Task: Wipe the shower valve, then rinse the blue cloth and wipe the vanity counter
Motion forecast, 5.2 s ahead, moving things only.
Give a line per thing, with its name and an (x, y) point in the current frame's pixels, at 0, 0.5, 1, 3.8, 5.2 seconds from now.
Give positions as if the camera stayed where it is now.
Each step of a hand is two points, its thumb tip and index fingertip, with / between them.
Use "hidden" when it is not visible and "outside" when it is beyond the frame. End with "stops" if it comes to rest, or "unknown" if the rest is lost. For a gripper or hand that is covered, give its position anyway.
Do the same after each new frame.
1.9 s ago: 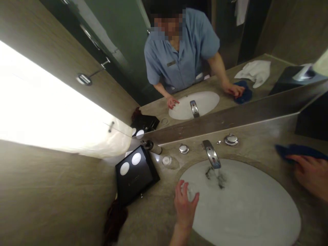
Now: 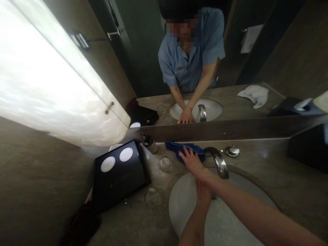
blue cloth: (183, 150) (228, 207) (223, 227) (267, 239) (226, 216)
black soap dish: (206, 193) (204, 197) (206, 199) (262, 158) (262, 158)
right hand: (189, 156)/(180, 150) (224, 207)/(218, 191) (222, 217)/(211, 208) unknown

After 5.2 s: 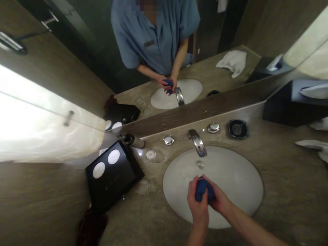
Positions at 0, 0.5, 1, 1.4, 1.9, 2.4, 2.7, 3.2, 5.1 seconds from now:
blue cloth: (204, 190) (209, 183) (212, 180) (208, 186) (230, 190) outside outside outside (251, 112)
black soap dish: (238, 129) (238, 129) (238, 129) (238, 129) (238, 129) (238, 129) (238, 129) (238, 129) (277, 160)
left hand: (204, 188)/(198, 180) (194, 178)/(202, 175) (218, 174)/(220, 178) (215, 187)/(213, 191) (227, 180)/(227, 182) (172, 142)/(166, 140) (172, 141)/(171, 141) (196, 174)/(201, 174) (290, 158)/(279, 165)
right hand: (203, 175)/(200, 179) (208, 172)/(209, 160) (197, 225)/(199, 217) (193, 216)/(189, 216) (217, 219)/(212, 220) unknown

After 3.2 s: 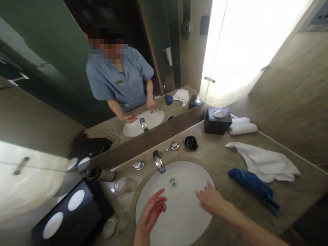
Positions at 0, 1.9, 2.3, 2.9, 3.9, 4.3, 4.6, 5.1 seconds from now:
blue cloth: (255, 187) (193, 131) (224, 174) (225, 158) (200, 150) (176, 144) (158, 154) (109, 181)
clear drinking glass: (120, 185) (120, 185) (120, 185) (120, 185) (120, 185) (120, 185) (120, 185) (115, 195)
black soap dish: (191, 143) (212, 163) (197, 134) (202, 128) (200, 130) (200, 130) hidden hidden
left hand: (160, 193)/(167, 193) (211, 160)/(210, 167) (195, 134)/(196, 135) (199, 117)/(198, 119) (219, 117)/(209, 118) unknown
right hand: (202, 197)/(201, 203) (190, 134)/(186, 132) (226, 181)/(218, 179) (231, 154)/(225, 149) (207, 156)/(202, 153) (172, 149)/(167, 150) unknown

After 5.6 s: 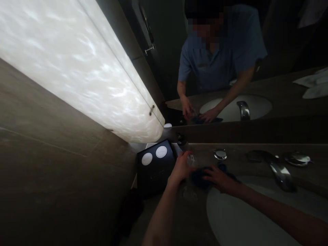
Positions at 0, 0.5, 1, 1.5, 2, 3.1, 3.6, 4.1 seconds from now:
blue cloth: (209, 177) (219, 144) (224, 162) (198, 199) (192, 216) (190, 209) (193, 200) (199, 225)
clear drinking glass: (189, 193) (190, 192) (191, 191) (188, 225) (180, 243) (174, 229) stops
left hand: (196, 171)/(193, 154) (197, 170)/(200, 157) (201, 193)/(192, 173) (188, 240)/(191, 211) outside/(176, 227) (165, 195)/(169, 196) (161, 192)/(166, 195) (163, 194)/(168, 196)
right hand: (213, 181)/(202, 180) (219, 147)/(215, 149) (232, 169)/(228, 162) (200, 191)/(197, 180) (190, 213)/(177, 207) (190, 216)/(178, 214) (196, 193)/(190, 183) (198, 213)/(192, 202)

